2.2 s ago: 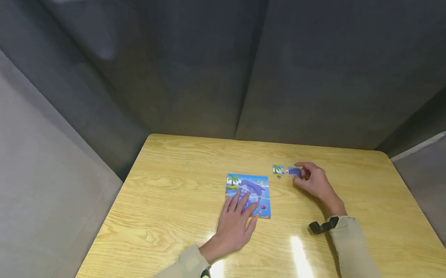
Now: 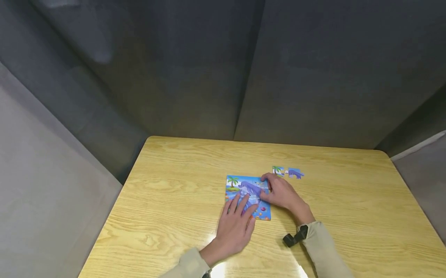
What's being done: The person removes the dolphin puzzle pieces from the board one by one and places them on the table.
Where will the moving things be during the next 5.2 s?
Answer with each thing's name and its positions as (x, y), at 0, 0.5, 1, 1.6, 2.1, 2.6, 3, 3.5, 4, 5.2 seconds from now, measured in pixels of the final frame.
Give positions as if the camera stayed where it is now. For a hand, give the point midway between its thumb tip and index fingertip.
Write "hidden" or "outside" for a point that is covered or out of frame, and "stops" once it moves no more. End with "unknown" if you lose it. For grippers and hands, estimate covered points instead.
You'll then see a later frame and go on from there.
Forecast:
sky and dolphin back puzzle piece: (262, 185) (261, 185) (262, 185) (261, 185) (259, 185) (260, 186) (262, 185) (271, 184) (285, 180) (310, 175)
right hand: (266, 186) (267, 186) (267, 185) (265, 185) (266, 185) (266, 185) (269, 185) (278, 183) (292, 180) (316, 176)

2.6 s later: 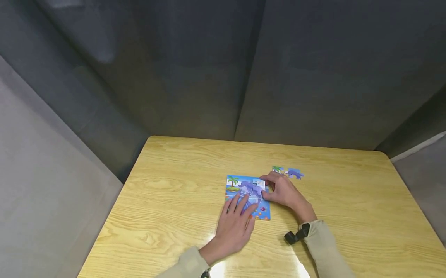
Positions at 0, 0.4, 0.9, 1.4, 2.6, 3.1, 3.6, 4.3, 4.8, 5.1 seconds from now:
sky and dolphin back puzzle piece: (259, 185) (262, 185) (270, 184) (285, 180) (310, 175) stops
right hand: (266, 185) (268, 185) (278, 183) (292, 180) (315, 176) (317, 177) stops

